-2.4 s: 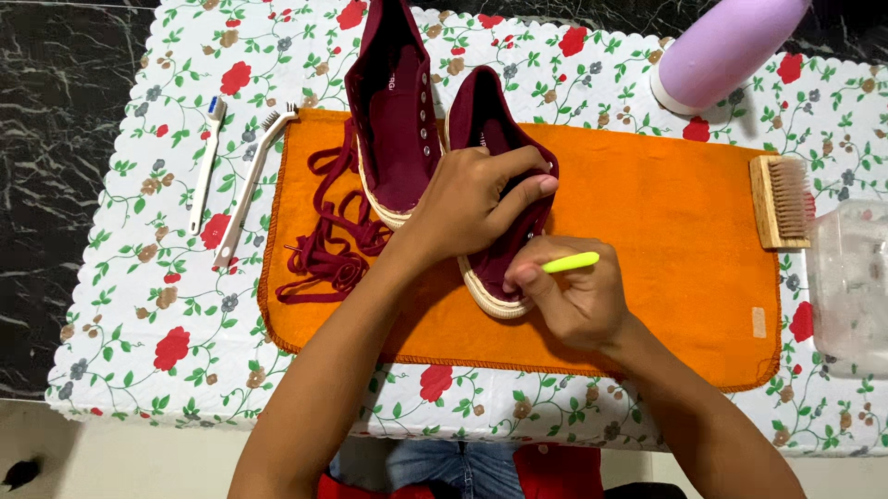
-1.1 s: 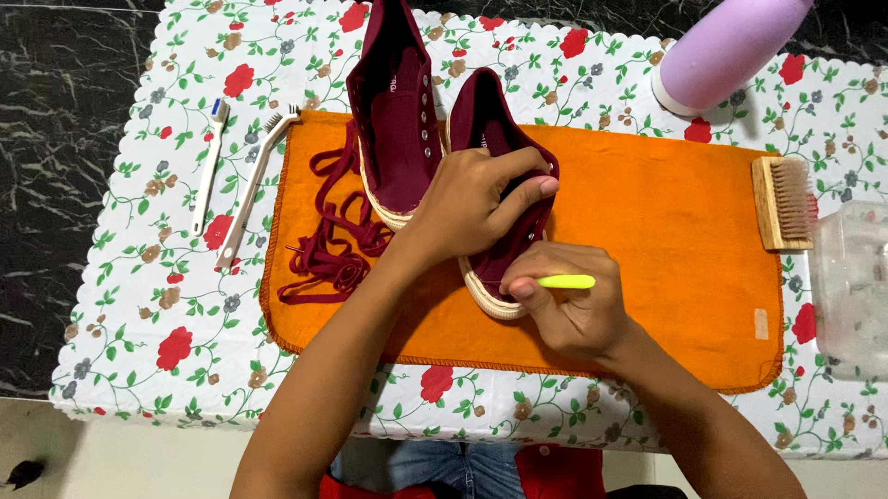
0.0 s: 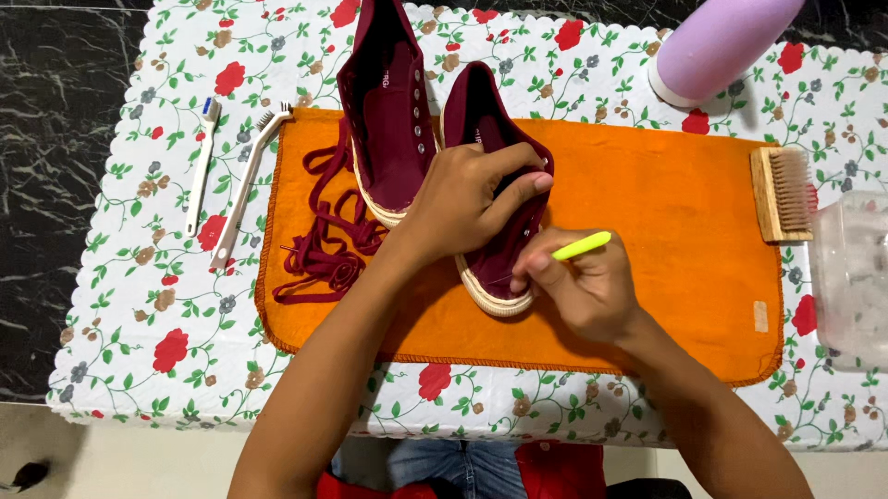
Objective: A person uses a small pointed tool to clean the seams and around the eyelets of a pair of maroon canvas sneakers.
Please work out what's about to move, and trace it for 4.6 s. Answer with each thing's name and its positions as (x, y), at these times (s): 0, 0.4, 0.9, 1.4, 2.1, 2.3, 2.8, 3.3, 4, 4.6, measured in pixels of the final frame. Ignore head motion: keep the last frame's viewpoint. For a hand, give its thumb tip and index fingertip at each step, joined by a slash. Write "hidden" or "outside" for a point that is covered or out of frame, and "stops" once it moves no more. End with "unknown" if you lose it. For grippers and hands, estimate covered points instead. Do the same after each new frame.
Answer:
pointed tool with neon yellow handle: (562, 254) (569, 247) (571, 246) (570, 242) (580, 230) stops
left hand: (544, 175)/(545, 175) (544, 176)/(545, 175) (542, 177)/(544, 176) (543, 176)/(544, 178) (521, 159)/(524, 180) (517, 155)/(527, 181) (523, 156)/(526, 183) stops
right hand: (528, 251)/(514, 283) (542, 247)/(527, 281) (545, 247)/(532, 280) (546, 242)/(532, 279) (570, 216)/(555, 258) stops

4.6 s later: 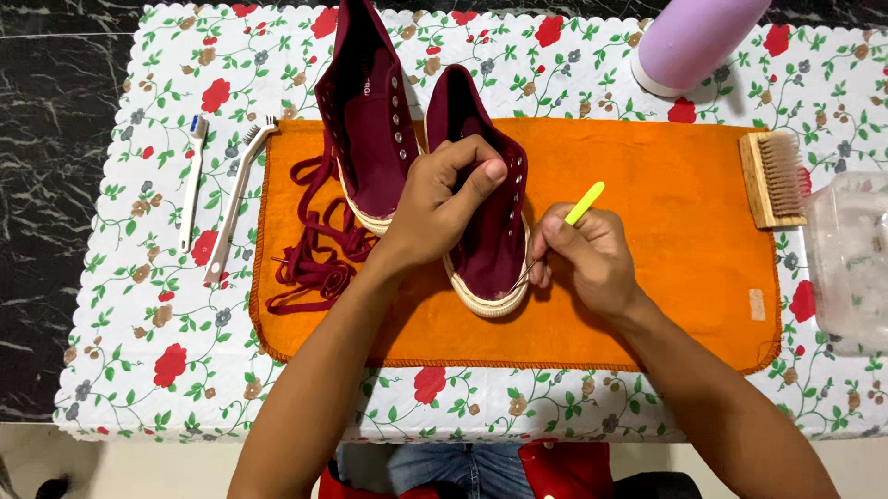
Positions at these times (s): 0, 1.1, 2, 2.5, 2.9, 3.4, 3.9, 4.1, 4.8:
pointed tool with neon yellow handle: (562, 229) (567, 237) (569, 241) (566, 240) (576, 241) (568, 238) (559, 245) (573, 234) (578, 226)
left hand: (502, 158)/(509, 184) (510, 167)/(506, 184) (513, 169)/(504, 187) (513, 171)/(504, 188) (514, 173)/(503, 187) (536, 201)/(510, 173) (527, 201)/(515, 168) stops
right hand: (549, 218)/(538, 254) (558, 225)/(543, 264) (559, 233)/(537, 269) (556, 233)/(543, 269) (563, 237)/(540, 271) (554, 231)/(541, 266) (541, 242)/(530, 276) (561, 227)/(548, 262) (563, 222)/(549, 256)

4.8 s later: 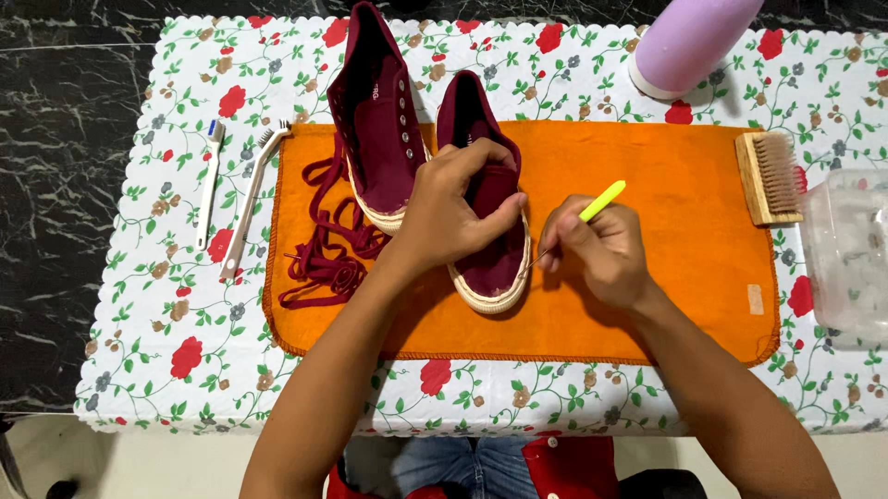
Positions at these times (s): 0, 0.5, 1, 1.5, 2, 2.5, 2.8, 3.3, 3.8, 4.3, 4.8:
pointed tool with neon yellow handle: (579, 220) (567, 224) (585, 208) (563, 220) (569, 222) (559, 234) (554, 240) (557, 236) (552, 237) stops
left hand: (524, 199)/(515, 170) (518, 197)/(513, 171) (517, 203)/(513, 182) (503, 198)/(502, 178) (507, 199)/(501, 179) (508, 199)/(505, 181) (512, 199)/(506, 181) (509, 197)/(505, 179) (509, 196)/(506, 179) (502, 192)/(498, 177) (500, 187)/(495, 176)
right hand: (565, 216)/(552, 250) (552, 219)/(539, 249) (568, 198)/(554, 231) (546, 210)/(537, 244) (554, 213)/(537, 247) (542, 234)/(529, 266) (536, 240)/(526, 272) (541, 233)/(526, 262) (538, 236)/(527, 264) (531, 231)/(521, 262) (535, 233)/(520, 261)

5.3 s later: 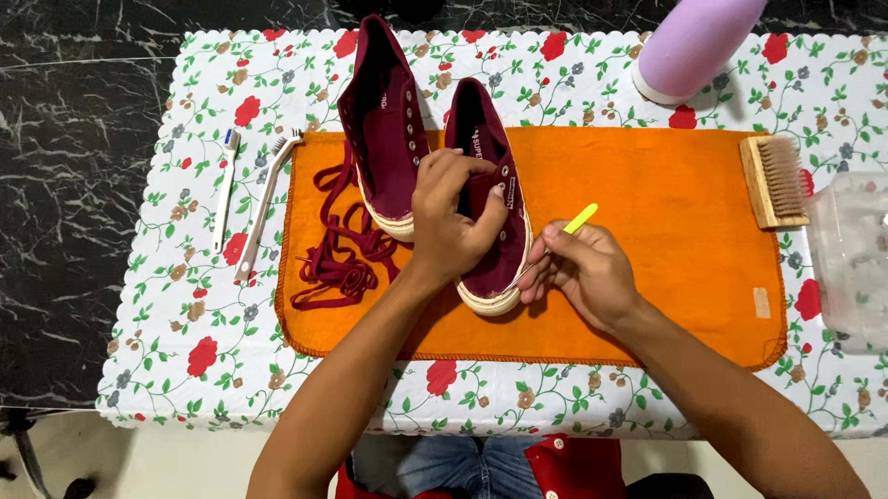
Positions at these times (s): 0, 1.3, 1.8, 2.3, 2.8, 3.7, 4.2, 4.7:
maroon canvas sneaker: (487, 200) (487, 198) (495, 223) stops
pointed tool with neon yellow handle: (561, 236) (558, 240) (575, 233) (566, 240) (567, 237) (591, 210) (581, 206) (578, 207)
left hand: (499, 189)/(494, 178) (498, 185)/(494, 175) (508, 223)/(513, 205) (495, 213)/(520, 165) (496, 215)/(524, 167) stops
right hand: (549, 230)/(532, 257) (546, 234)/(528, 261) (557, 230)/(541, 257) (540, 239)/(527, 262) (541, 235)/(530, 260) (576, 200)/(560, 227) (568, 197)/(552, 225) (565, 199)/(549, 227)

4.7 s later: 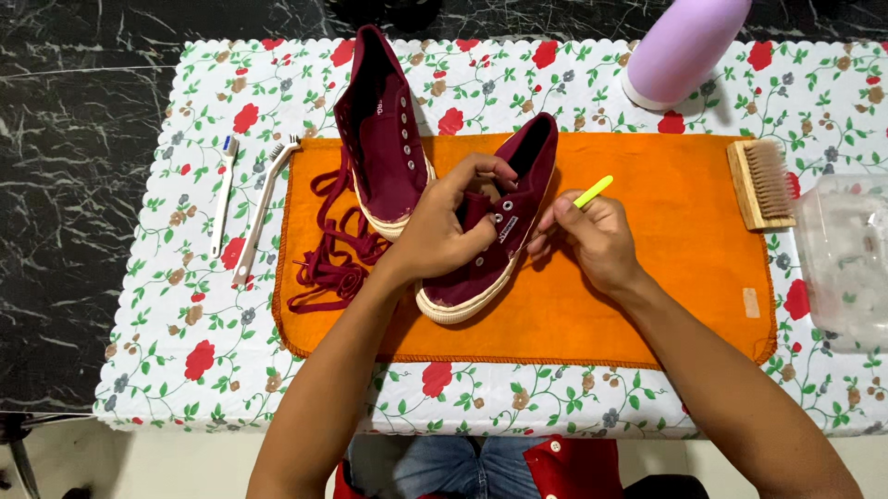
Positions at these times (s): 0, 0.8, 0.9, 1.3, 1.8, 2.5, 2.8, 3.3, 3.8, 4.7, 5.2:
maroon canvas sneaker: (491, 223) (492, 222) (490, 224) (492, 223) (491, 220) (501, 241) (499, 240) (496, 236) (499, 236) (498, 237) (493, 230)
pointed tool with neon yellow handle: (572, 207) (570, 207) (570, 207) (571, 206) (594, 196) (628, 189) (591, 213) (602, 217) (599, 217) (590, 218) (568, 228)
left hand: (493, 218)/(516, 173) (494, 218)/(516, 171) (493, 216)/(517, 171) (494, 217)/(516, 170) (497, 221)/(516, 174) (516, 234)/(516, 222) (507, 231)/(507, 219) (506, 221)/(505, 213) (508, 218)/(507, 211) (509, 216)/(506, 211) (506, 209)/(503, 203)
right hand: (559, 199)/(544, 227) (556, 200)/(543, 229) (556, 201)/(541, 228) (558, 200)/(544, 227) (586, 184)/(565, 211) (616, 179)/(594, 210) (566, 211)/(558, 237) (576, 211)/(564, 238) (577, 209)/(571, 236) (570, 213)/(554, 233) (547, 225)/(536, 247)

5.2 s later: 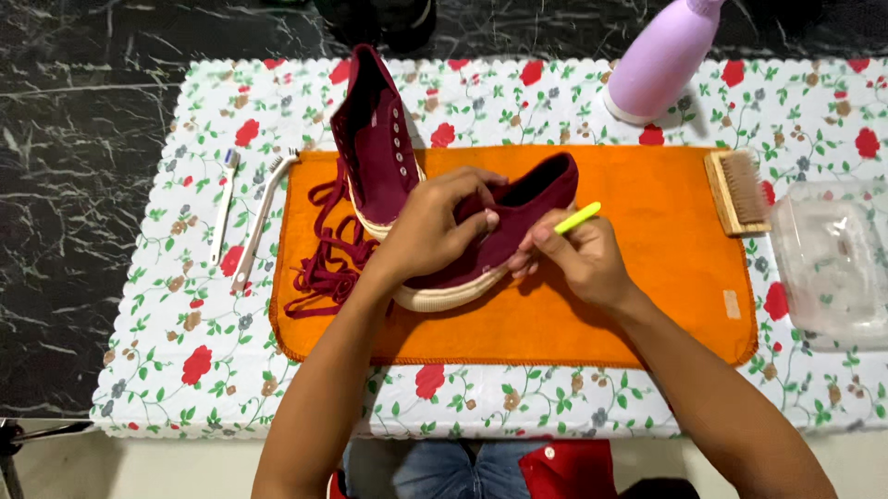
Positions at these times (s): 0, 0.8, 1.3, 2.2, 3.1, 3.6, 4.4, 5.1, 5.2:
pointed tool with neon yellow handle: (552, 233) (555, 228) (533, 246) (576, 211) (602, 211) (647, 179) (625, 198) (567, 233) (543, 250)
right hand: (532, 230)/(523, 252) (539, 220)/(527, 245) (512, 242)/(500, 264) (553, 208)/(547, 233) (576, 207)/(563, 230) (630, 168)/(607, 196) (603, 189)/(585, 214) (545, 230)/(533, 239) (523, 254)/(512, 250)

